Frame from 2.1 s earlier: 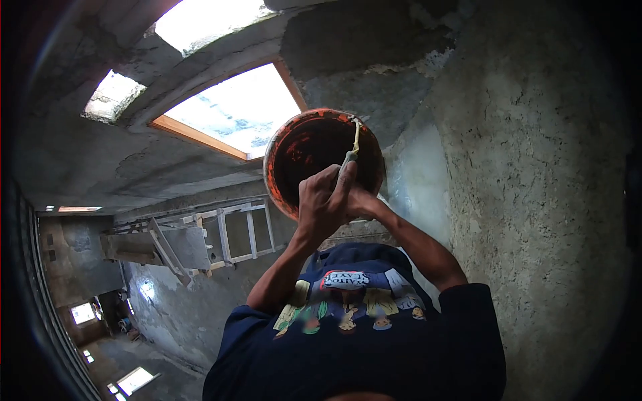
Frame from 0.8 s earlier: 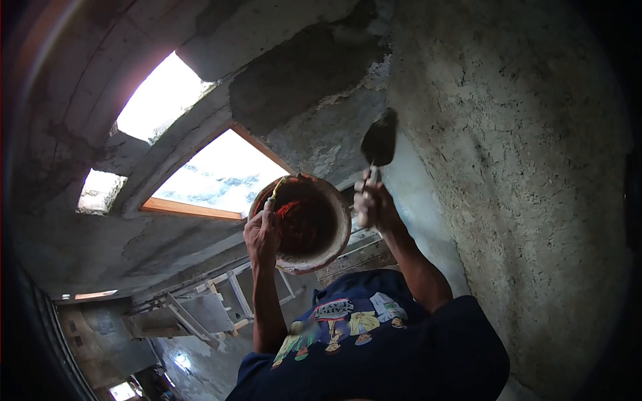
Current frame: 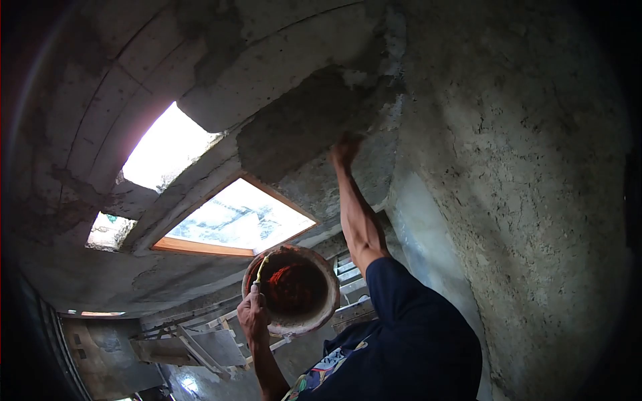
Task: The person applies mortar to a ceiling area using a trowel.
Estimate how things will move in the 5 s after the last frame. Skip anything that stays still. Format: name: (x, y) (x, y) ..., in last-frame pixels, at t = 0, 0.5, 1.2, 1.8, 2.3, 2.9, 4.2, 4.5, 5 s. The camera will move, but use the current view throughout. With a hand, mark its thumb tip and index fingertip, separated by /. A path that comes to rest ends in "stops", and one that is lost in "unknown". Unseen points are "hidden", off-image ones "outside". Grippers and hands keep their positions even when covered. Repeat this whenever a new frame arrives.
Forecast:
orange mortar bucket: (291, 290) (300, 286) (314, 298) (316, 313) (299, 311) (304, 300) (303, 303) (298, 297) (298, 288)
masonry trowel: (348, 143) (383, 157) (343, 268) (356, 299) (348, 297) (338, 294) (458, 172) (405, 157) (376, 170)
left hand: (252, 287)/(261, 309) (264, 282)/(273, 302) (303, 281)/(306, 295) (310, 289)/(313, 302) (344, 315)/(343, 325) (275, 284)/(293, 298) (271, 296)/(277, 316) (267, 296)/(275, 314) (270, 288)/(276, 308)
right hand: (343, 133)/(361, 130) (365, 181)/(367, 179) (361, 276)/(358, 270) (362, 302)/(360, 296) (350, 313)/(343, 304) (361, 311)/(363, 299) (416, 154)/(418, 152) (393, 144)/(407, 146) (356, 191)/(361, 191)

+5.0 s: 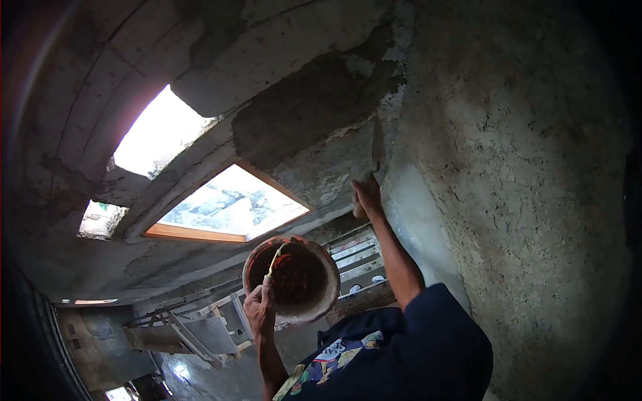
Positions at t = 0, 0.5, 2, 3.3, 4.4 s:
orange mortar bucket: (292, 280) (306, 285) (280, 299) (303, 289) (285, 285)
masonry trowel: (375, 160) (355, 263) (332, 290) (355, 259) (334, 146)
left hand: (263, 280)/(269, 300) (286, 273)/(289, 290) (295, 294)/(301, 307) (275, 270)/(284, 290) (251, 283)/(261, 301)
right hand: (353, 181)/(358, 181) (391, 285)/(388, 264) (324, 301)/(327, 289) (373, 286)/(368, 282) (327, 144)/(341, 140)

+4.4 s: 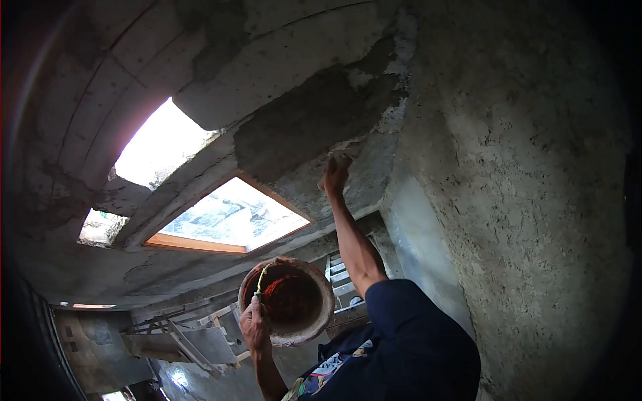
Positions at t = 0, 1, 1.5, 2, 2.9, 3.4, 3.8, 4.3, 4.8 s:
orange mortar bucket: (287, 301) (319, 300) (308, 288) (319, 278) (317, 281) (323, 281) (325, 283) stops
masonry trowel: (336, 160) (374, 191) (358, 124) (357, 118) (351, 114) (349, 113) (345, 118) (333, 126) (339, 140)
left hand: (253, 298)/(263, 316) (284, 292)/(291, 312) (275, 289)/(283, 308) (281, 280)/(286, 299) (285, 281)/(292, 301) (289, 282)/(295, 301) (293, 282)/(299, 303) (289, 286)/(295, 306) (296, 283)/(300, 304)
right hand: (328, 159)/(343, 154) (380, 180)/(372, 189) (351, 127)/(341, 127) (345, 121)/(345, 125) (334, 117)/(342, 111) (334, 115)/(338, 115) (331, 120)/(334, 121) (316, 125)/(330, 121) (329, 147)/(340, 147)

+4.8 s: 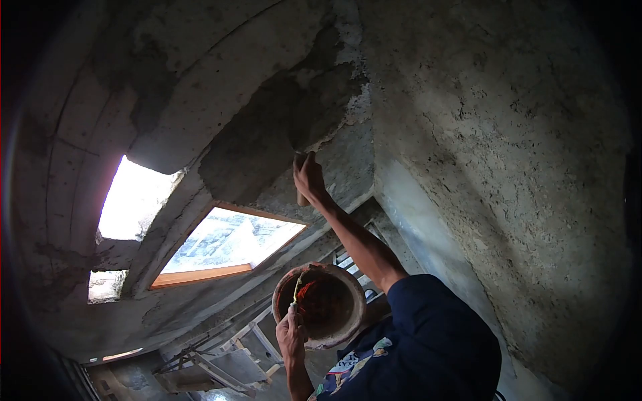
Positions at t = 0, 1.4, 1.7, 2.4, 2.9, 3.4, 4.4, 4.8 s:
masonry trowel: (304, 148) (314, 113) (308, 113) (301, 131) (324, 159) (328, 116) (321, 113) (328, 130)
right hand: (295, 159)/(307, 156) (301, 114)/(304, 113) (295, 117)/(298, 117) (286, 134)/(295, 131) (330, 145)/(324, 151) (317, 123)/(319, 122) (309, 122)/(311, 124) (326, 131)/(321, 138)

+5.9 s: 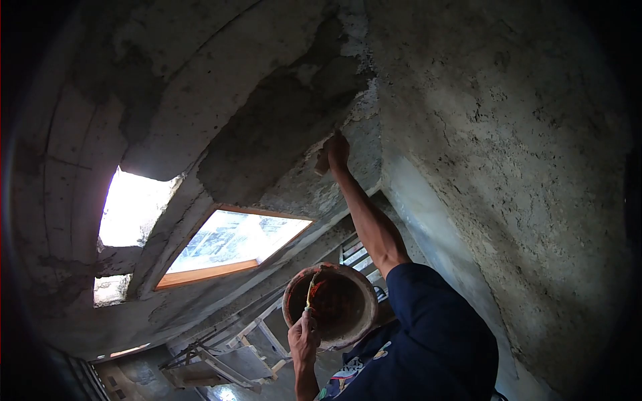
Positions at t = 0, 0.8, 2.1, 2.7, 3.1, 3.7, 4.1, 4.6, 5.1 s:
orange mortar bucket: (330, 306) (332, 303) (332, 307) (333, 306) (333, 306) (323, 315) (314, 335) (299, 362) (309, 355)
masonry trowel: (335, 134) (338, 109) (336, 111) (312, 110) (312, 125) (369, 211) (368, 306) (336, 309) (347, 306)
left hand: (304, 313)/(314, 330) (308, 310)/(317, 327) (308, 314)/(317, 331) (310, 312)/(319, 329) (310, 313)/(318, 329) (304, 318)/(314, 332) (294, 328)/(305, 342) (282, 350)/(295, 358) (281, 334)/(291, 337)
right hand: (334, 130)/(328, 134) (321, 119)/(327, 119) (322, 119)/(321, 121) (298, 114)/(302, 111) (310, 123)/(311, 123) (379, 236)/(383, 222) (407, 318)/(395, 299) (346, 309)/(347, 301) (344, 322)/(346, 318)

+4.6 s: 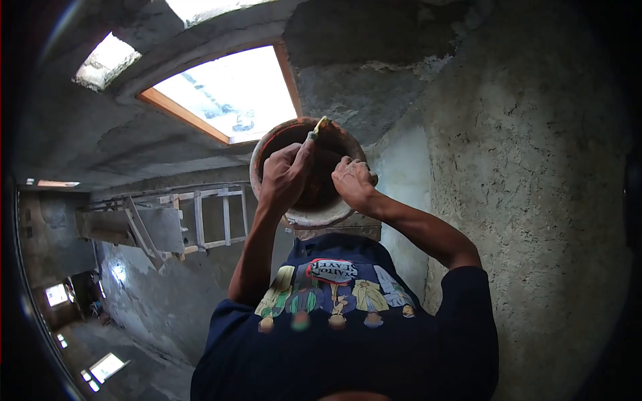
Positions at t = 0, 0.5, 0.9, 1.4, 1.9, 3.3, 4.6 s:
orange mortar bucket: (310, 172) (318, 176) (322, 182) (327, 181) (325, 167) (329, 161) (304, 158)
masonry trowel: (336, 172) (348, 174) (363, 180) (345, 208) (348, 184) (369, 169) (383, 81)
left hand: (308, 144)/(305, 168) (317, 130)/(310, 148) (337, 139)/(330, 150) (356, 160)/(342, 174) (320, 132)/(320, 158) (322, 132)/(316, 153) (274, 159)/(270, 176)
right hand: (346, 176)/(350, 170) (336, 189)/(337, 187) (349, 200)/(347, 200) (349, 215)/(345, 201) (376, 211)/(378, 196) (381, 204)/(382, 200) (377, 72)/(395, 84)

